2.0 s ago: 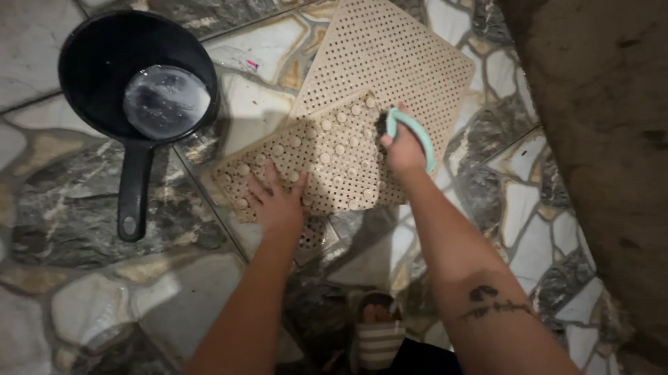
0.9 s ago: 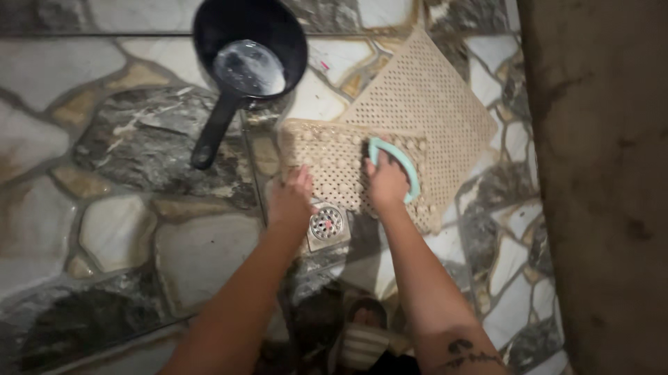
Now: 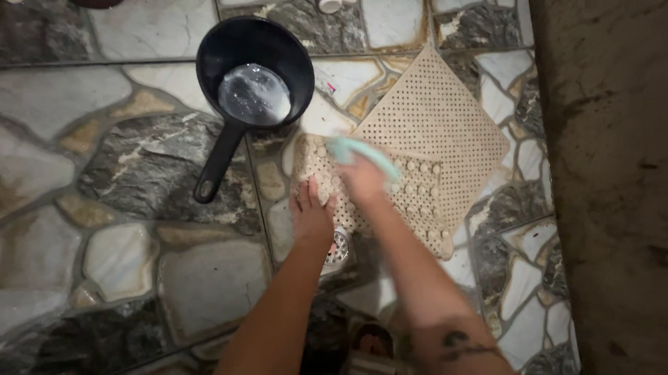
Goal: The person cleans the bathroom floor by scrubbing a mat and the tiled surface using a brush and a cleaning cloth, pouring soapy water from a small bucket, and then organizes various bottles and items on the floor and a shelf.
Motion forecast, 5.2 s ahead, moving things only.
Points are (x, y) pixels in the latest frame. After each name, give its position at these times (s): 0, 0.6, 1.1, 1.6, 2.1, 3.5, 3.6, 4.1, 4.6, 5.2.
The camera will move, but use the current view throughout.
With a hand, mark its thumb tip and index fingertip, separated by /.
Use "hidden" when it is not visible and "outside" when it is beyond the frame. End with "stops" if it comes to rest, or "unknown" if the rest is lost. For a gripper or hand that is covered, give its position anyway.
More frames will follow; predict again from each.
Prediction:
scrub brush with mint green handle: (363, 157) (397, 163) (409, 163) (405, 162) (329, 154) (377, 158) (348, 157) (469, 245) (475, 264) (416, 261)
beige perforated bath mat: (407, 161) (407, 161) (407, 161) (407, 161) (407, 161) (407, 161) (407, 161) (407, 161) (407, 161) (422, 168)
left hand: (332, 244)/(332, 195) (331, 242)/(332, 196) (335, 215)/(334, 193) (332, 229)/(334, 195) (330, 215)/(328, 191) (331, 209)/(333, 193) (334, 205)/(326, 188) (337, 217)/(340, 188) (334, 210)/(331, 177) (374, 140)/(365, 124)
right hand: (338, 166)/(342, 149) (363, 161)/(369, 135) (370, 167)/(379, 138) (369, 162)/(380, 139) (308, 163)/(307, 132) (349, 160)/(360, 135) (329, 167)/(337, 135) (459, 222)/(456, 224) (462, 250)/(467, 239) (392, 265)/(402, 234)

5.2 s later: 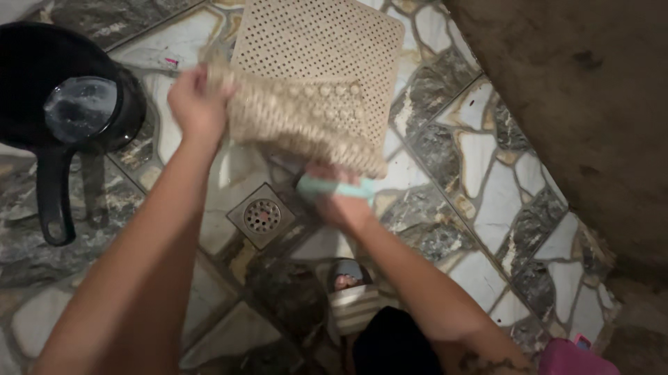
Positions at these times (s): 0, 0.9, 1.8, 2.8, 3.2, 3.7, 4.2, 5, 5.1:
scrub brush with mint green handle: (336, 189) (335, 108) (252, 78) (324, 50) (401, 109) (291, 153) (466, 139) (220, 168) (213, 171)
beige perforated bath mat: (308, 94) (302, 55) (302, 55) (302, 55) (302, 55) (320, 72) (398, 74) (404, 73) (404, 73)
left hand: (229, 92)/(209, 79) (259, 142)/(258, 122) (255, 141)/(250, 123) (258, 139)/(259, 119) (258, 135)/(262, 121) (238, 119)/(231, 122) (352, 132)/(346, 124) (81, 165)/(94, 174) (59, 171)/(76, 178)
right hand: (316, 204)/(309, 170) (309, 110)/(316, 88) (225, 98)/(223, 93) (301, 56)/(307, 29) (375, 99)/(395, 83) (310, 131)/(292, 133) (486, 119)/(478, 113) (231, 132)/(203, 139) (221, 140)/(196, 149)

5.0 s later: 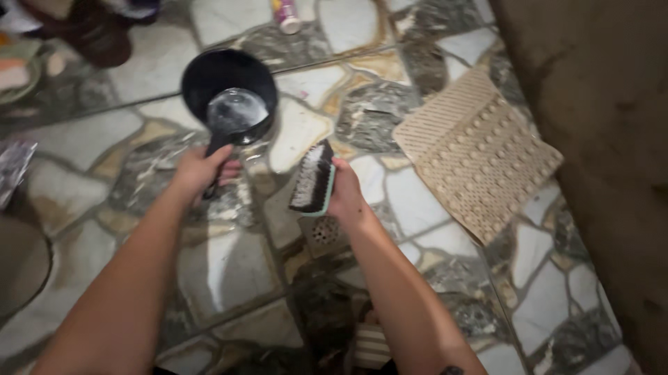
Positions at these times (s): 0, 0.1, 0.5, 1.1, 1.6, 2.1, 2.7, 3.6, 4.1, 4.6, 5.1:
scrub brush with mint green handle: (313, 180) (305, 181) (229, 188) (263, 118) (272, 119) (198, 174) (256, 225) (345, 187) (276, 103) (188, 126) (188, 151)
black plastic water dipper: (230, 98) (227, 97) (125, 123) (66, 170) (45, 211) (55, 170) (173, 121) (216, 134) (103, 162) (97, 187) (73, 199)
left hand: (226, 146)/(227, 155) (216, 145)/(220, 154) (93, 206)/(84, 207) (70, 244)/(57, 257) (49, 298)/(36, 313) (68, 255)/(52, 272) (171, 185)/(161, 201) (209, 190)/(197, 197) (96, 218)/(103, 242) (90, 236)/(109, 248) (64, 263)/(87, 273)
right hand: (331, 156)/(310, 155) (319, 160)/(299, 161) (242, 163)/(226, 169) (239, 141)/(241, 125) (269, 147)/(270, 145) (224, 183)/(225, 182) (294, 215)/(294, 216) (330, 202)/(332, 196) (264, 137)/(255, 127) (192, 148)/(196, 147) (184, 178)/(181, 168)

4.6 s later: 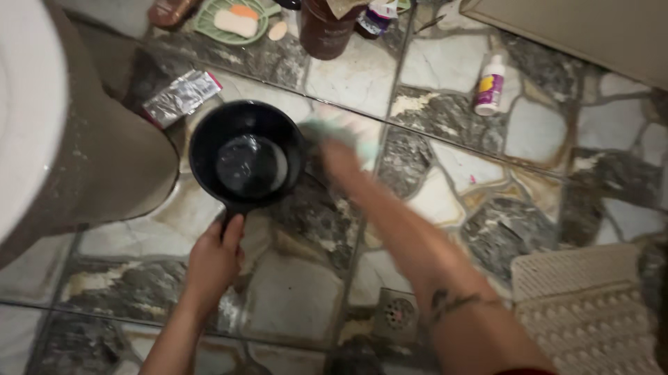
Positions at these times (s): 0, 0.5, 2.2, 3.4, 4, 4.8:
scrub brush with mint green handle: (338, 139) (332, 167) (317, 203) (296, 316) (205, 247) outside
black plastic water dipper: (247, 156) (219, 166) (46, 353) (177, 280) outside outside
left hand: (238, 218)/(241, 234) (212, 238)/(215, 251) outside (169, 367)/(159, 367) outside outside
right hand: (329, 159)/(331, 159) (314, 188)/(314, 176) (293, 233)/(295, 225) (288, 321)/(282, 299) (209, 277)/(180, 254) outside

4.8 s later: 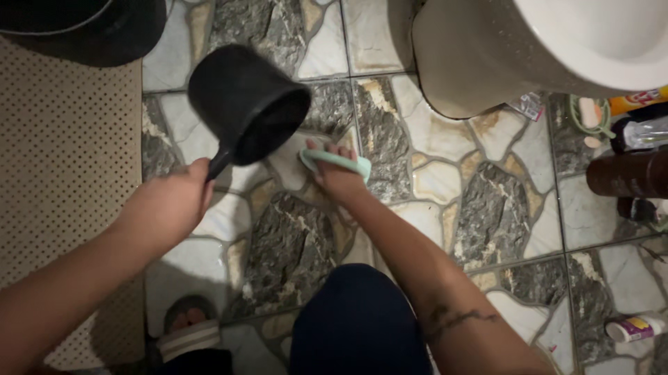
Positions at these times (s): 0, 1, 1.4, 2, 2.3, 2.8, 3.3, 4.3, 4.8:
scrub brush with mint green handle: (334, 162) (335, 109) (265, 124) (284, 122) (290, 110) (333, 128) (392, 160) (403, 154) (352, 120)
black plastic water dipper: (248, 104) outside outside outside outside (228, 71) (224, 101) (287, 74) (272, 79)
left hand: (209, 186)/(196, 179) (89, 65)/(88, 31) outside outside (57, 32)/outside (189, 177)/(195, 140) (190, 156)/(195, 164) (244, 118)/(249, 120) (233, 127)/(238, 133)
right hand: (318, 175)/(313, 144) (318, 107)/(325, 92) (243, 109)/(240, 96) (277, 93)/(270, 89) (297, 78)/(279, 91) (298, 132)/(309, 99) (354, 164)/(362, 148) (392, 174)/(394, 172) (360, 151)/(366, 142)

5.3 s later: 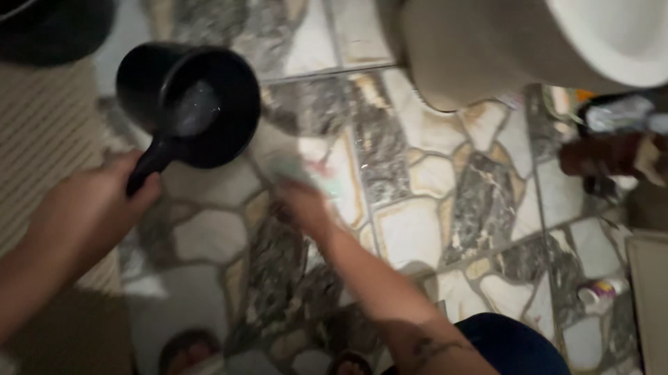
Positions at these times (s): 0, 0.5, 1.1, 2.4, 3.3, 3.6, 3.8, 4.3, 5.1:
scrub brush with mint green handle: (303, 175) (241, 184) (335, 228) (523, 335) (520, 172) (551, 266) (531, 276) (535, 335) (563, 286)
black plastic water dipper: (190, 106) (90, 135) (292, 103) (559, 202) (571, 136) (559, 123) (556, 118) (567, 122) (567, 122)
left hand: (149, 182)/(134, 181) (80, 232)/(70, 224) (258, 170)/(246, 155) (519, 231)/(509, 215) (537, 169)/(528, 177) (523, 152)/(516, 162) (521, 145)/(510, 150) (596, 201)/(604, 189) (632, 211)/(640, 183)
right hand: (293, 191)/(290, 187) (233, 203)/(237, 186) (348, 213)/(339, 196) (510, 312)/(516, 312) (517, 168)/(518, 157) (527, 250)/(529, 244) (512, 257)/(511, 256) (529, 309)/(532, 312) (543, 269)/(575, 263)

